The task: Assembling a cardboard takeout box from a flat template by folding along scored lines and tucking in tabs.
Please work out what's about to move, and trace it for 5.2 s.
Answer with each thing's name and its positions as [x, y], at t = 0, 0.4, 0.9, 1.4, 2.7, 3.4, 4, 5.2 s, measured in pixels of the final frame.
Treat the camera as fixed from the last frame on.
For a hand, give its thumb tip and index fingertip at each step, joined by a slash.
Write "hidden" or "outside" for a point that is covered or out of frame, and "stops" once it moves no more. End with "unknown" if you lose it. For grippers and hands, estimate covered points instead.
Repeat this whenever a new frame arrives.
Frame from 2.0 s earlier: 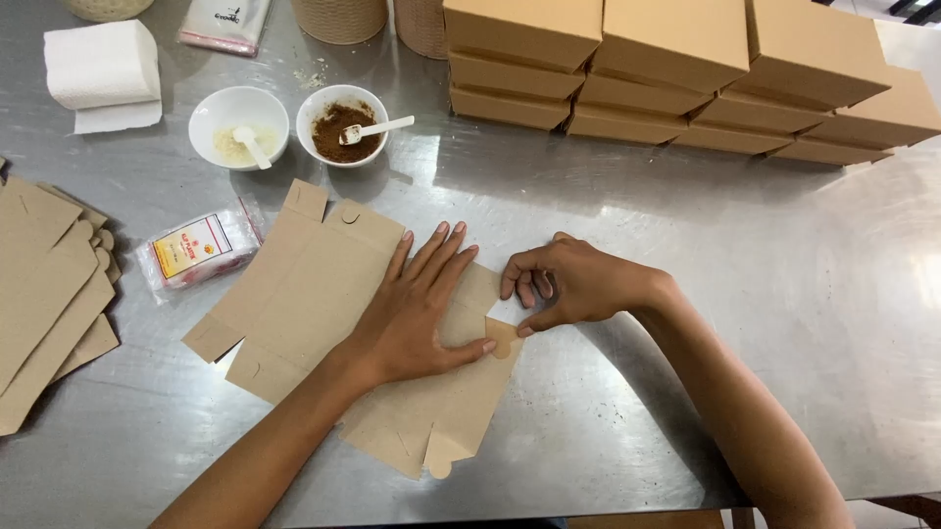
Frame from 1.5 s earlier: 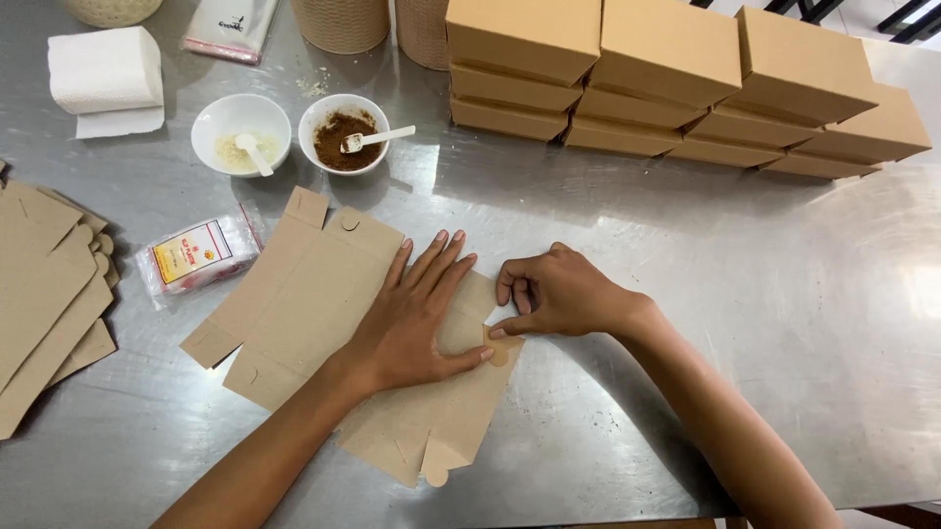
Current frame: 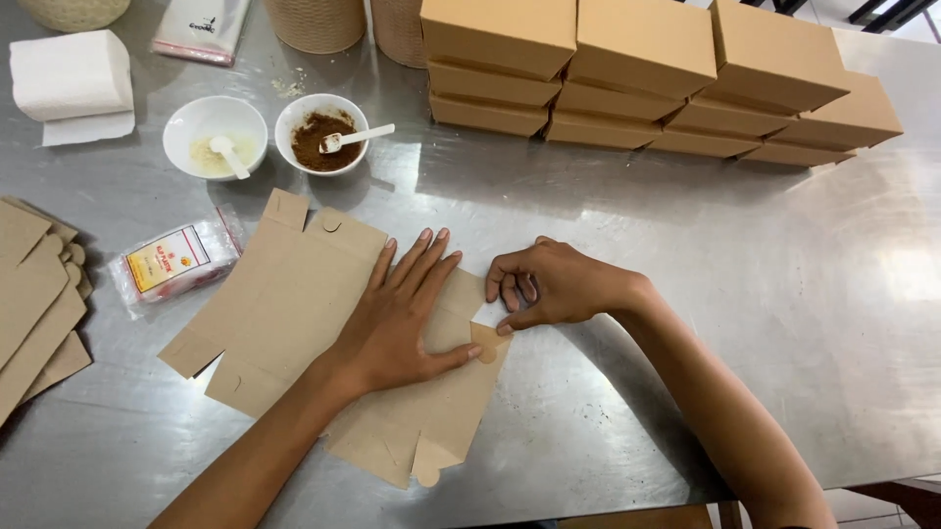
left hand: [479, 353]/[459, 260] [478, 352]/[467, 262] [476, 336]/[467, 260] [423, 417]/[452, 288] [468, 455]/[472, 290] [441, 431]/[441, 265] [470, 450]/[469, 286] [442, 434]/[441, 264]
right hand: [500, 338]/[499, 306] [480, 322]/[489, 303] [435, 473]/[444, 443] [457, 423]/[458, 404] stops

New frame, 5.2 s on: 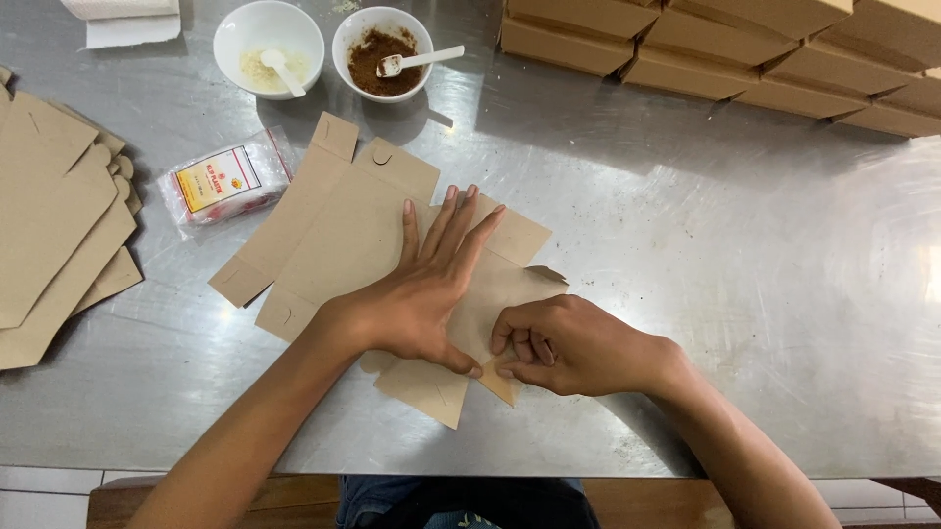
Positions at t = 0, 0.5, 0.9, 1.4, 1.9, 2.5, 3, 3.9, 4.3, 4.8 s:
brown cardboard box template: [387, 270] [385, 273] [389, 276] [394, 287] [395, 287] [391, 288] [396, 276] [399, 278] [372, 259] [357, 275]
left hand: [486, 385]/[502, 210] [516, 407]/[535, 235] [518, 411]/[523, 230] [489, 393]/[495, 208] [504, 400]/[508, 218] [516, 412]/[519, 235] [504, 403]/[503, 393] [509, 382]/[527, 388] [475, 382]/[482, 368] [445, 365]/[464, 344]
right hand: [506, 370]/[504, 361] [511, 371]/[501, 358] [513, 371]/[502, 360] [503, 372]/[503, 367] [499, 377]/[503, 365] [515, 379]/[513, 366] [565, 301]/[569, 275] [564, 230]/[535, 236] [524, 233]/[516, 212] [484, 215]/[490, 197]

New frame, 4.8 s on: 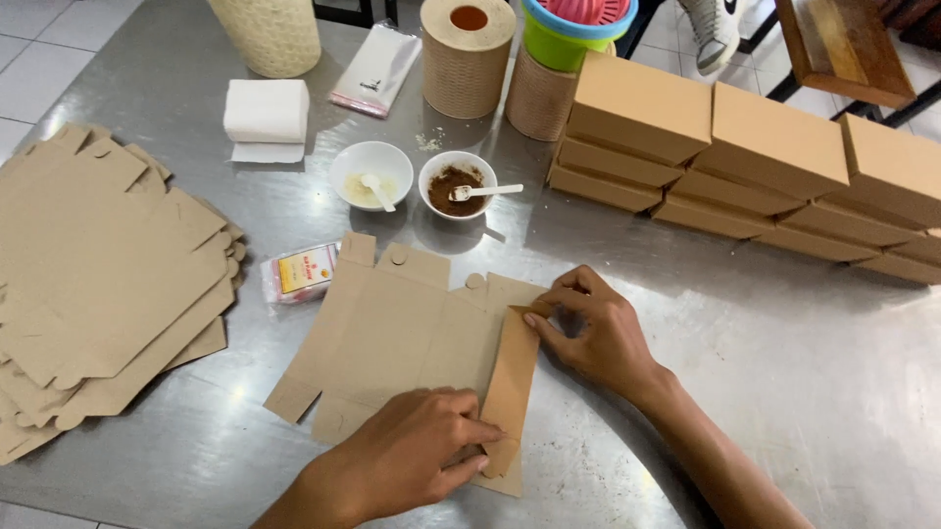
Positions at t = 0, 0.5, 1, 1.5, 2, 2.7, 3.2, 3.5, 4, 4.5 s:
left hand: [485, 461]/[502, 441] [511, 399]/[510, 356] [516, 395]/[516, 351] [520, 390]/[519, 351] [516, 390]/[515, 355] [519, 384]/[518, 348] stops
right hand: [530, 319]/[537, 304] [528, 331]/[523, 320] [533, 329]/[529, 310] [525, 333]/[533, 314] [521, 324]/[539, 316] [538, 331]/[528, 306] [510, 317]/[532, 305] [509, 314]/[533, 305] [534, 329]/[527, 307] [524, 328]/[527, 304]

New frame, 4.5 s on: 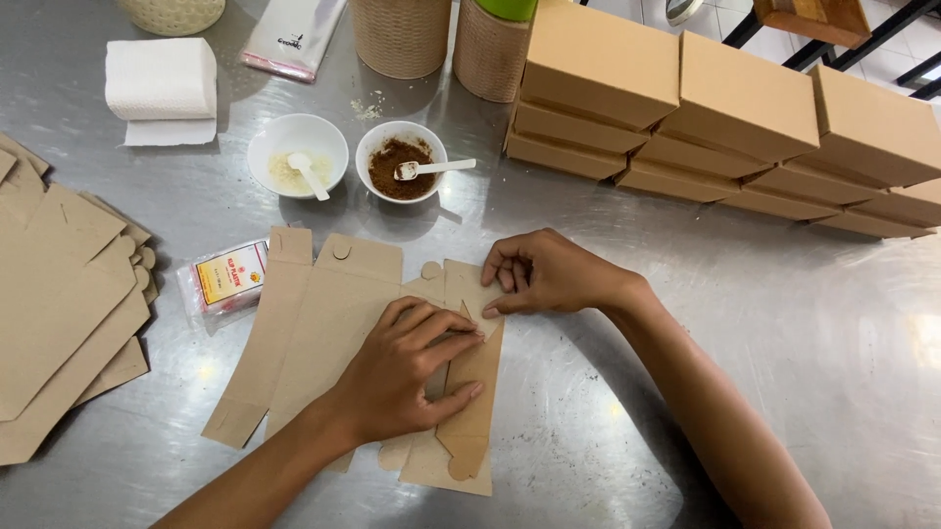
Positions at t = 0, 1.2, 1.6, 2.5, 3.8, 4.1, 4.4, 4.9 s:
left hand: [481, 385]/[482, 343] [476, 386]/[480, 343] [475, 385]/[479, 342] [474, 386]/[479, 343] [448, 478]/[476, 353] [458, 467]/[476, 355] [458, 441]/[474, 353] [462, 423]/[480, 342]
right hand: [486, 319]/[488, 292] [498, 321]/[497, 291] [492, 320]/[494, 290] [491, 317]/[493, 288] [494, 322]/[497, 309] [519, 376]/[510, 355] [502, 424]/[492, 357] [474, 439]/[473, 313]

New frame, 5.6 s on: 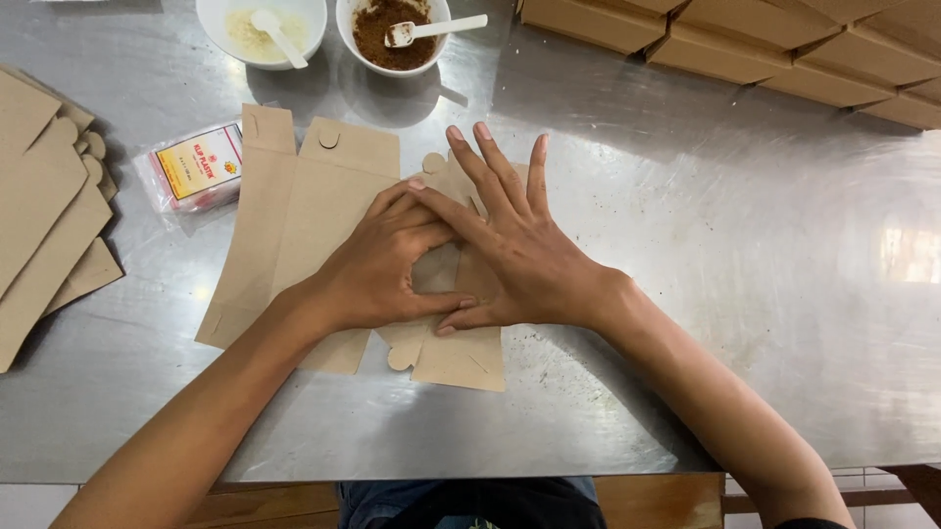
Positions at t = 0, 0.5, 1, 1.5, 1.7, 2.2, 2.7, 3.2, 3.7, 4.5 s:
right hand: [428, 334]/[412, 181] [466, 333]/[460, 172] [470, 332]/[454, 185] [446, 336]/[440, 193] [436, 336]/[438, 194] [476, 337]/[470, 177] [485, 338]/[467, 183] [443, 334]/[457, 173] [445, 336]/[462, 164] [480, 337]/[478, 169]

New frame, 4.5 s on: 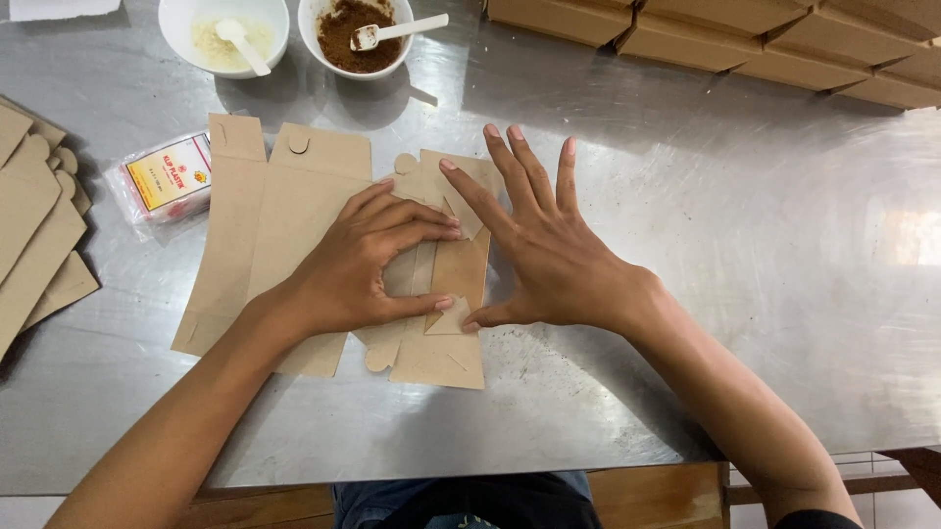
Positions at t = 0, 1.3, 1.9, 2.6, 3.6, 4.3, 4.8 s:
brown cardboard box template: [340, 253] [334, 265] [373, 263] [388, 256] [432, 286] [472, 248] [464, 238]
left hand: [452, 307]/[462, 237] [546, 336]/[448, 278] [497, 376]/[513, 306] [523, 337]/[531, 291] [577, 304]/[542, 298] [593, 292]/[583, 250] [595, 306]/[574, 277]
right hand: [458, 336]/[445, 168] [506, 229]/[483, 204] [544, 198]/[541, 179] [572, 255]/[557, 253] [645, 284]/[596, 251] [640, 228]/[641, 234] [621, 256]/[600, 208]

